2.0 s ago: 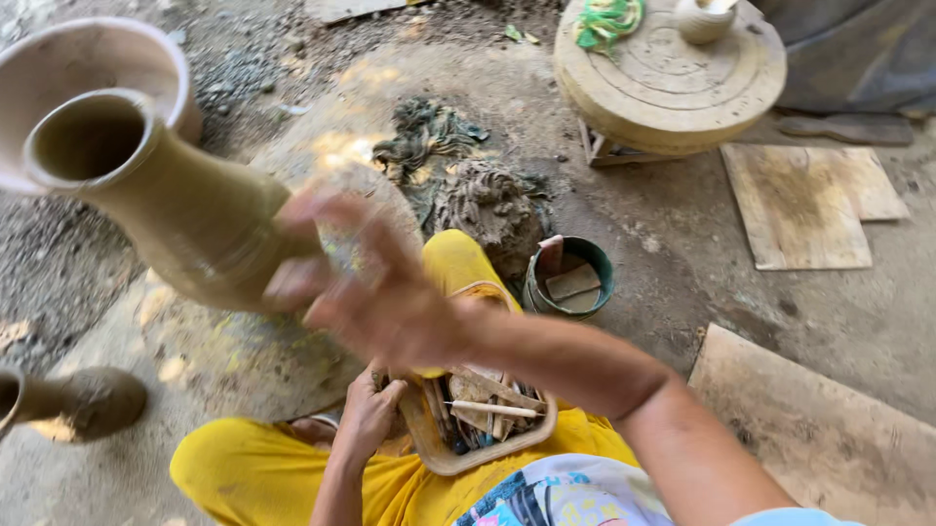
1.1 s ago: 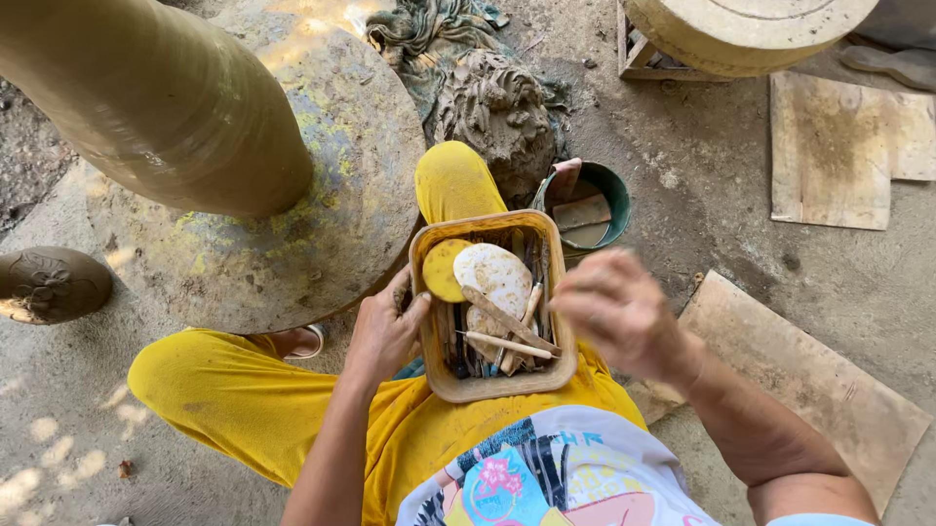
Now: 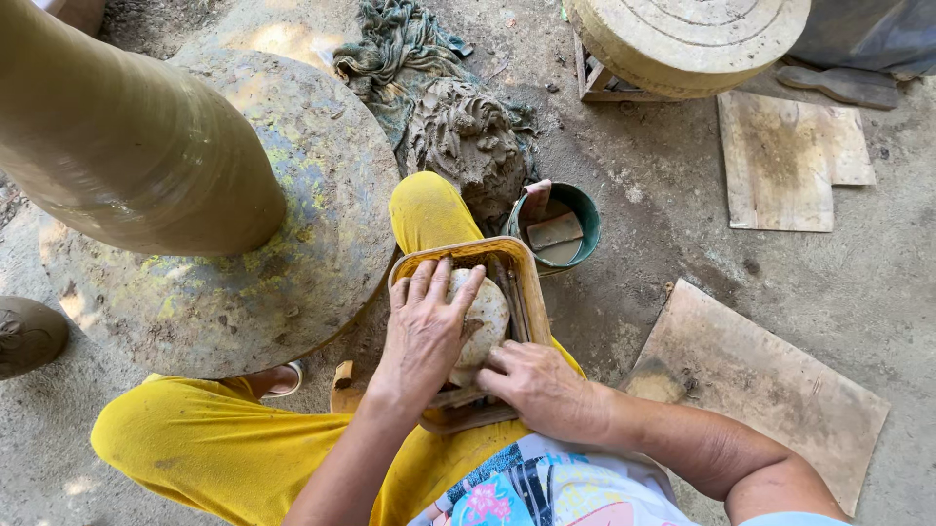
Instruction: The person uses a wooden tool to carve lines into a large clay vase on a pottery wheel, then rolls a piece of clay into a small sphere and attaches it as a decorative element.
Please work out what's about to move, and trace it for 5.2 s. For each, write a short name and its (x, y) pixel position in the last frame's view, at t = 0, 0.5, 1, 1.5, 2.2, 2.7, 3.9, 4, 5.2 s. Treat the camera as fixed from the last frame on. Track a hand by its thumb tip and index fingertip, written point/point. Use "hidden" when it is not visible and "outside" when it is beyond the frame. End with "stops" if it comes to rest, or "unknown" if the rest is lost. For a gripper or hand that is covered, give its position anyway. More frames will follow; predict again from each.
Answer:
orange plastic tool tray: (475, 336) (475, 330) (475, 330) (475, 330) (492, 341) (481, 331) outside outside outside
flat wooden carving tool: hidden (545, 314) (548, 292) (541, 299) (526, 329) (553, 288) (584, 266) (580, 269) (413, 311)
white oval scraper: (480, 304) (484, 302) (488, 300) (389, 416) outside stops
clay-stained beige scraper: (475, 345) (452, 336) (463, 339) (478, 336) outside stops
yellow round scraper: (422, 295) (420, 292) (439, 270) (357, 411) outside stops
left hand: (471, 313)/(476, 265) (429, 343)/(436, 298) (463, 308)/(472, 269) (475, 350)/(482, 317) (439, 316)/(412, 274) (434, 340)/(399, 299) outside outside (371, 341)/(295, 309)
right hand: (500, 393)/(484, 382) (543, 347)/(538, 322) (554, 322)/(547, 294) (555, 331)/(540, 302) (538, 368)/(529, 336) (547, 320)/(549, 292) (581, 266)/(577, 262) (578, 270)/(573, 265) (415, 317)/(405, 299)

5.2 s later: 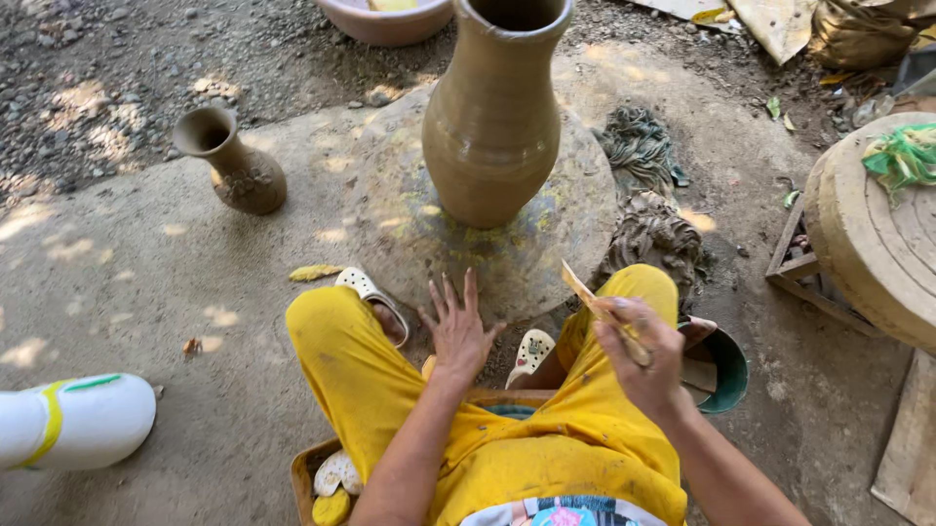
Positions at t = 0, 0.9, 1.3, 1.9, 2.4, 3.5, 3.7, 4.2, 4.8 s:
flat wooden carving tool: (604, 313) (516, 221) (499, 244) (540, 207) (538, 206) (544, 182) (541, 183) (560, 165) (523, 169)
left hand: (503, 328)/(464, 271) (488, 328)/(462, 283) stops
right hand: (599, 319)/(603, 301) (508, 232)/(519, 219) (495, 246)/(500, 241) (541, 228)/(539, 211) (539, 226)/(537, 209) (544, 210)/(535, 190) (540, 210)/(531, 191) (552, 198)/(549, 178) (527, 182)/(510, 169)

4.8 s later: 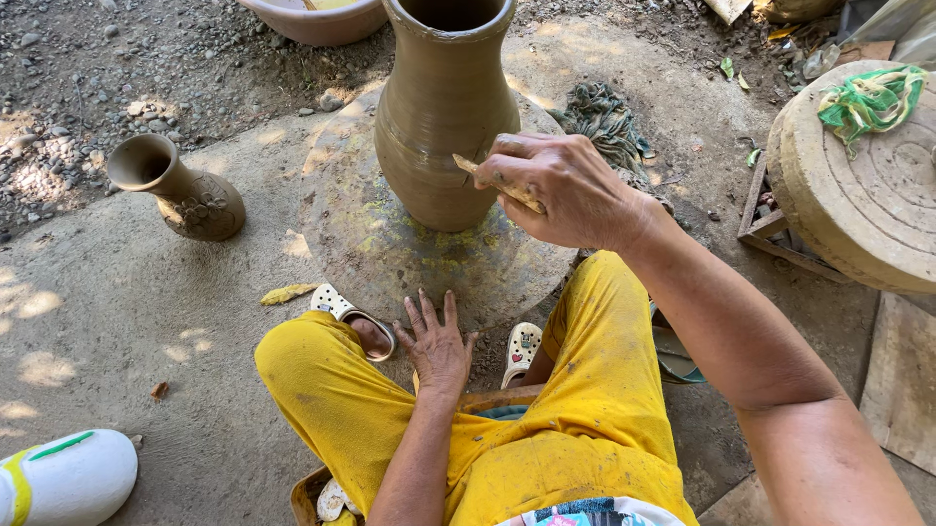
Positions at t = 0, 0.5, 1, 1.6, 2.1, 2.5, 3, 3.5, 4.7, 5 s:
flat wooden carving tool: (497, 183) (489, 181) (487, 181) (460, 244) (157, 423) hidden hidden hidden hidden hidden
small clay ball: hidden hidden hidden hidden hidden hidden hidden hidden (552, 349) (521, 393)
left hand: (474, 334)/(446, 291) (475, 335)/(448, 291) (474, 334)/(448, 291) (473, 315)/(412, 284) (215, 446)/(205, 434) (307, 380)/(289, 373) (343, 255)/(322, 247) (336, 226)/(314, 220) (549, 356)/(536, 309) (524, 406)/(512, 365)
right hand: (503, 196)/(484, 183) (505, 191)/(478, 187) (500, 189)/(474, 185) (465, 258)/(454, 254) (551, 344)/(532, 298) (699, 280)/(704, 247) (667, 283)/(672, 270) (628, 222)/(638, 197) (559, 363)/(566, 336) (531, 395)/(528, 381)

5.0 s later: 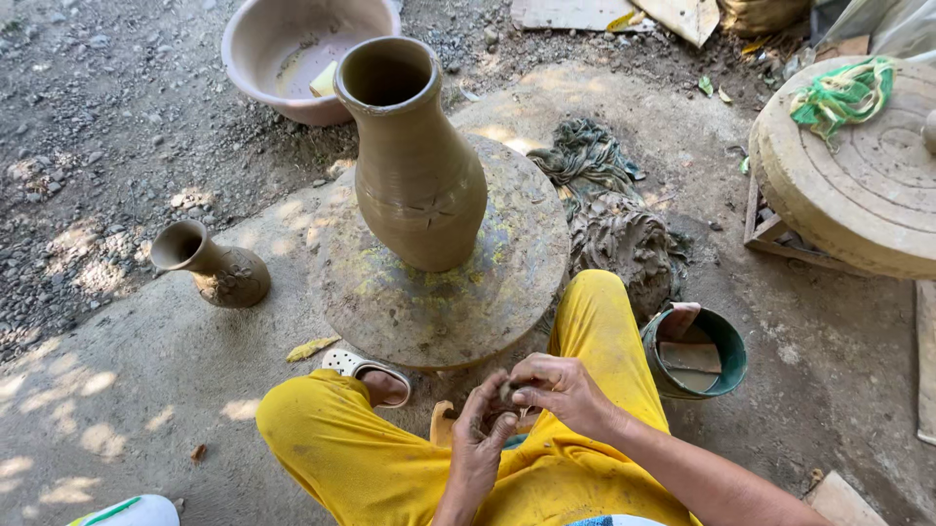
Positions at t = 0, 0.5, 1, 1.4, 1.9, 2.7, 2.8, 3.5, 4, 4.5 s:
small clay ball: (506, 396) (510, 397) (509, 405) (491, 407) (483, 410) hidden hidden (424, 366) (455, 377) (501, 394)
left hand: (511, 408)/(497, 371) (515, 420)/(492, 374) (523, 418)/(510, 383) (506, 415)/(494, 394) (505, 425)/(477, 394) (372, 354)/(324, 346) (311, 334)/(271, 332) (433, 352)/(413, 322) (462, 360)/(472, 301) (465, 383)/(444, 297)
right hand: (515, 397)/(511, 383) (525, 398)/(515, 376) (521, 401)/(516, 383) (514, 401)/(510, 387) (505, 401)/(508, 390) (498, 309)/(502, 281) (498, 313)/(499, 286) (543, 288)/(542, 273) (510, 344)/(501, 277) (533, 392)/(506, 306)

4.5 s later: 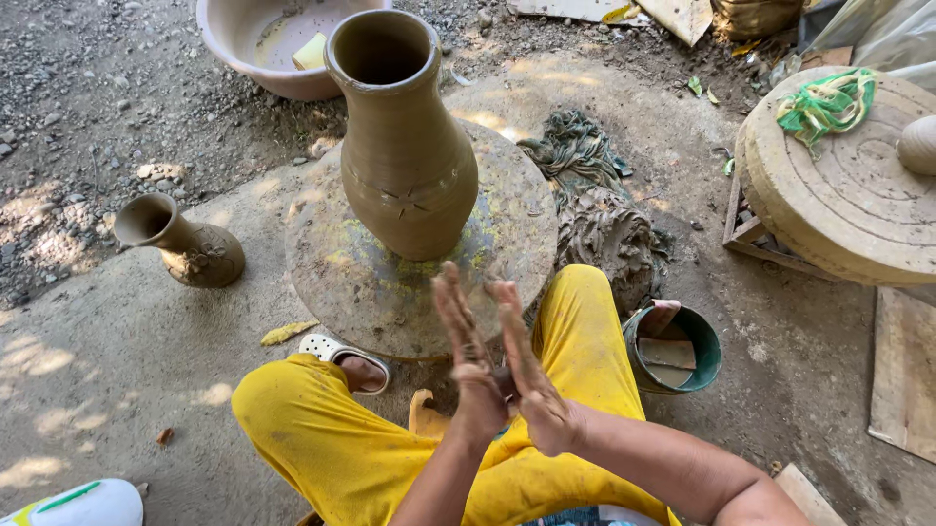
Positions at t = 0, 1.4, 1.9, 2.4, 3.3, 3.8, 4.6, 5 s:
small clay ball: (503, 383) (531, 387) (504, 368) (501, 369) (451, 367) (477, 377) (541, 401) (545, 397)
left hand: (467, 371)/(445, 282) (492, 386)/(489, 298) (448, 347)/(516, 316) (506, 369)/(504, 352) (431, 357)/(457, 360) (452, 334)/(483, 302) (509, 394)/(493, 293) (506, 381)/(503, 292)
right hand: (536, 381)/(512, 294) (557, 379)/(546, 291) (508, 386)/(501, 354) (514, 379)/(509, 360) (486, 292)/(495, 272) (487, 370)/(478, 299) (585, 414)/(561, 313) (568, 424)/(553, 320)

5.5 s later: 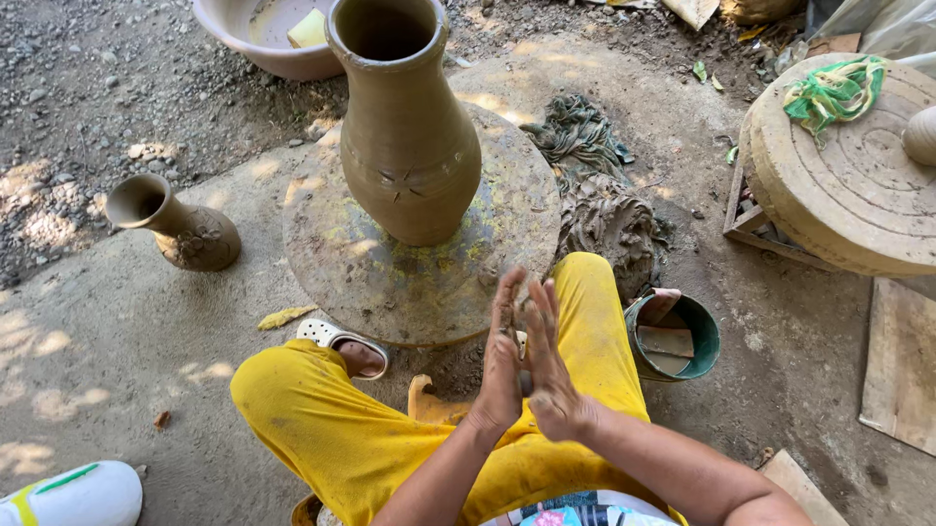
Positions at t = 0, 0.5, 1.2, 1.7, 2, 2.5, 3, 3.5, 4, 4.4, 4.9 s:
small clay ball: (525, 380) (435, 374) (444, 308) (467, 320) (483, 328) (486, 332) (451, 345) (448, 339) (473, 349) (468, 348) (452, 338)
small leftover clay lump: (488, 273) (488, 273) (492, 279) (488, 293) (501, 318) (508, 326) (526, 288) (501, 291) (495, 322) (490, 326) (496, 268)
left hand: (490, 347)/(511, 282) (456, 353)/(458, 330) (461, 318)/(432, 272) (474, 318)/(446, 287) (500, 336)/(489, 311) (496, 339)/(490, 316) (473, 332)/(467, 319) (466, 333)/(460, 317) (501, 346)/(480, 324) (484, 344)/(475, 327) (433, 333)/(450, 322)
right hand: (536, 386)/(532, 301) (511, 285)/(512, 250) (500, 299)/(484, 269) (492, 302)/(486, 274) (503, 331)/(498, 311) (508, 339)/(503, 322) (524, 301)/(525, 280) (506, 291)/(498, 281) (503, 330)/(495, 307) (501, 335)/(495, 315) (491, 281)/(484, 267)

